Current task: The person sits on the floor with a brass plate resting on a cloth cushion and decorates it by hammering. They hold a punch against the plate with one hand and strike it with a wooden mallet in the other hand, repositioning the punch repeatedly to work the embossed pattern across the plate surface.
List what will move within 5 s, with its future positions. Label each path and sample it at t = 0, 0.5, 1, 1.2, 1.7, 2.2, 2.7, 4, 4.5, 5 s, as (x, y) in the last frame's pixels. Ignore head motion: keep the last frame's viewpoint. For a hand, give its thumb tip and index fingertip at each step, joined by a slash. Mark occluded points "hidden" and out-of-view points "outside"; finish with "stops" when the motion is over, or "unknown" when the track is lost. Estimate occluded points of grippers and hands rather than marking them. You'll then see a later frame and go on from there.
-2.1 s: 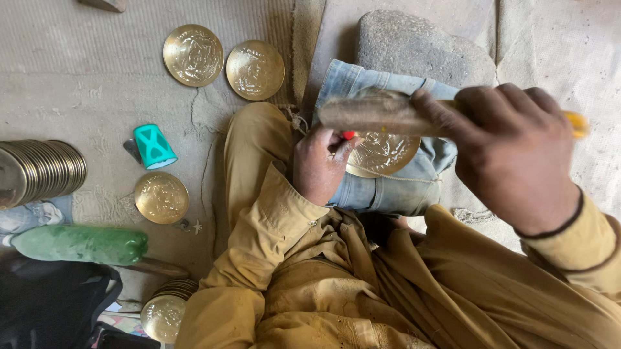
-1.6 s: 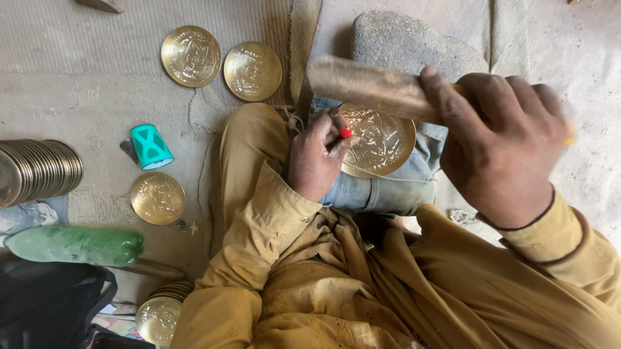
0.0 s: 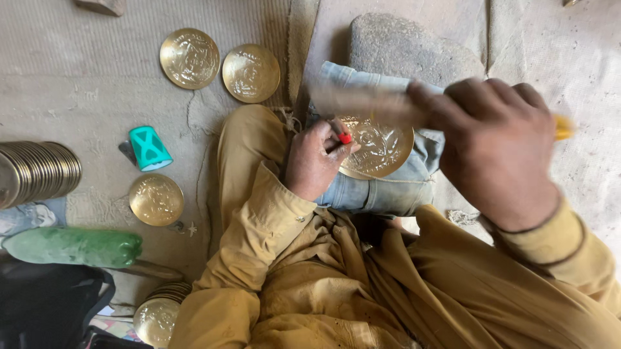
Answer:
wooden mallet with yellow handle: (439, 111) (439, 104) (447, 117) (451, 117) (432, 117) (406, 131) (461, 144) (480, 152) (509, 164) (477, 161)
metal punch with red band: (344, 138) (348, 138) (349, 140) (350, 141) (344, 138) (332, 130) (383, 136) (398, 139) (401, 142) (400, 145)
left hand: (360, 147)/(346, 136) (362, 149)/(347, 138) (363, 150)/(348, 139) (365, 151)/(350, 140) (358, 148)/(345, 137) (347, 143)/(334, 117) (387, 148)/(385, 125) (401, 154)/(403, 132) stops
right hand: (436, 97)/(414, 86) (449, 92)/(425, 81) (444, 109)/(418, 99) (446, 109)/(422, 97) (443, 116)/(431, 97) (414, 131)/(429, 123) (439, 156)/(466, 152) (501, 151)/(497, 153) (490, 150)/(501, 152) (484, 156)/(484, 160)

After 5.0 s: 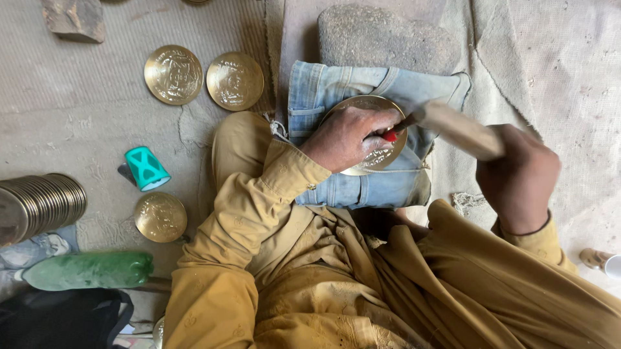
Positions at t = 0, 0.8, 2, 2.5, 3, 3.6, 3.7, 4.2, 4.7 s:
wooden mallet with yellow handle: (475, 140) (500, 138) (498, 150) (472, 149) (499, 149) (487, 123) (482, 120) (458, 97) (454, 75)
metal punch with red band: (392, 134) (392, 134) (397, 142) (396, 143) (396, 146) (356, 124) stops
left hand: (394, 147)/(399, 121) (391, 146)/(401, 119) (388, 154)/(404, 134) (387, 155)/(408, 134) (387, 156)/(404, 137) (357, 132)/(350, 102) (360, 130)/(353, 99) (363, 129)/(358, 103) (361, 128)/(359, 106)
right hand: (482, 134)/(482, 138) (468, 142)/(480, 142) (461, 147)/(474, 159) (461, 147)/(468, 148) (459, 147)/(468, 164) (469, 151)/(494, 115) (473, 143)/(488, 102) (470, 100)/(452, 80) (475, 88)/(460, 62)

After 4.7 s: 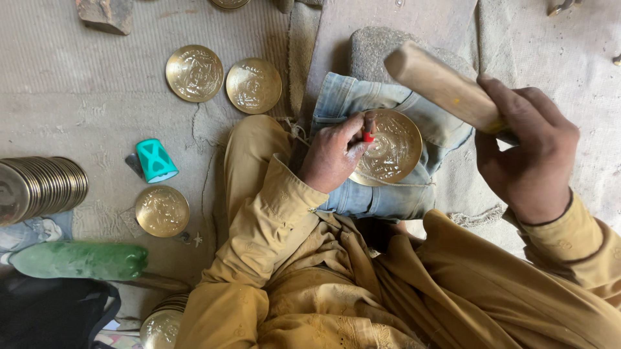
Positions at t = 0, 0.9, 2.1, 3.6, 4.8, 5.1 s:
wooden mallet with yellow handle: (466, 101) (459, 116) (439, 115) (427, 110) (406, 149) (413, 151)
metal punch with red band: (368, 136) (363, 138) (355, 143) (355, 147) (329, 156) (331, 136)
left hand: (370, 142)/(372, 121) (372, 146)/(363, 133) (369, 152)/(355, 144) (372, 158)/(357, 149) (349, 154)/(344, 136) (339, 143)/(334, 128)
right hand: (484, 115)/(473, 89) (478, 110)/(447, 100) (436, 110)/(412, 98) (428, 110)/(411, 90) (421, 150)/(432, 137) (412, 158)/(424, 144)

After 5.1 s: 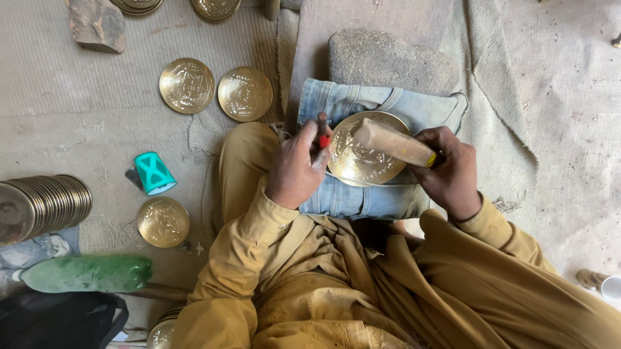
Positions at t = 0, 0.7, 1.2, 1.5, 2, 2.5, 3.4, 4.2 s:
wooden mallet with yellow handle: (408, 149) (455, 138) (453, 154) (489, 157) (459, 157) (481, 160) (473, 157) (473, 156)
metal punch with red band: (323, 139) (366, 146) (389, 146) (393, 147) (391, 148) (389, 147) (387, 150) (383, 150)
embossed brass plate: (368, 148) (354, 143) stops
left hand: (331, 146)/(325, 131) (373, 150)/(371, 132) (386, 155)/(412, 134) (385, 153)/(415, 132) (384, 156)/(403, 141) (384, 159)/(402, 136) (381, 165)/(400, 141) (378, 166)/(391, 144)
right hand: (407, 156)/(418, 141) (439, 159)/(453, 141) (455, 152)/(460, 155) (458, 153)/(470, 172) (458, 161)/(464, 160) (452, 158)/(462, 171) (445, 161)/(455, 162) (442, 158)/(458, 171)

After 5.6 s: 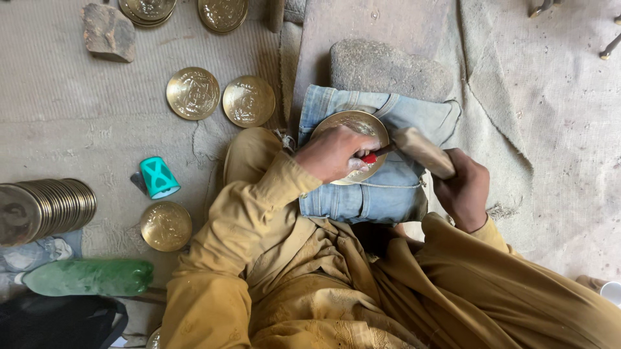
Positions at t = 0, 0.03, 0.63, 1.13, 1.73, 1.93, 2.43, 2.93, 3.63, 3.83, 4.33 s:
wooden mallet with yellow handle: (434, 160) (442, 161) (443, 113) (421, 102) (414, 104) (413, 106) (400, 95) (410, 105) (416, 108) (417, 110) (402, 97)
metal punch with red band: (372, 157) (370, 155) (333, 139) (336, 137) (338, 137) (338, 136) (337, 140) (338, 140) stops
left hand: (372, 164)/(375, 150) (373, 160)/(375, 148) (346, 145)/(329, 130) (350, 142)/(334, 130) (350, 144)/(334, 133) (351, 144)/(333, 135) (349, 145)/(338, 135) (353, 149)/(339, 139) stops
right hand: (438, 165)/(443, 164) (436, 164)/(443, 164) (468, 124)/(456, 77) (435, 99)/(400, 83) (415, 99)/(390, 88) (416, 103)/(388, 92) (420, 88)/(395, 72) (418, 102)/(391, 88) (416, 111)/(391, 94) (422, 112)/(395, 97) (415, 89)/(399, 74)

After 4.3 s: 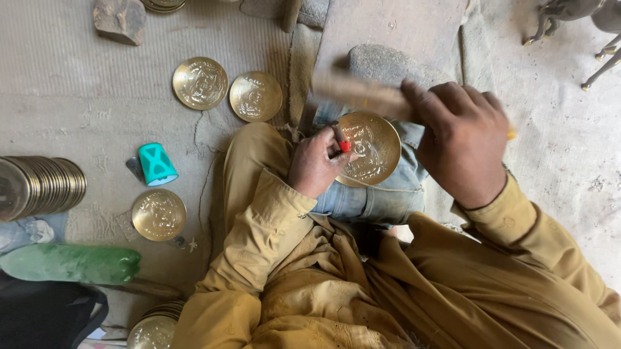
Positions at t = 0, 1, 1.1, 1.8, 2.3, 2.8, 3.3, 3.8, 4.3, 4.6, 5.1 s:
wooden mallet with yellow handle: (409, 105) (414, 112) (417, 117) (393, 152) (398, 146) (414, 144) (433, 140) (472, 135) (462, 147) (462, 148) (492, 143)
metal punch with red band: (344, 144) (346, 147) (346, 146) (315, 147) (311, 150) (314, 140) (362, 142) (375, 137) (384, 142) stops
left hand: (357, 156)/(345, 142) (359, 159)/(346, 145) (358, 159)/(345, 146) (321, 148)/(316, 140) (314, 154)/(308, 139) (320, 143)/(315, 132) (369, 150)/(364, 136) (381, 150)/(375, 127) (388, 153)/(388, 133) stops
right hand: (422, 99)/(409, 83) (420, 102)/(405, 90) (426, 116)/(400, 105) (394, 166)/(411, 148) (393, 154)/(407, 140) (392, 158)/(405, 148) (413, 161)/(426, 138) (449, 146)/(473, 138) (473, 145)/(473, 149) (471, 149)/(473, 150) (458, 153)/(473, 153)

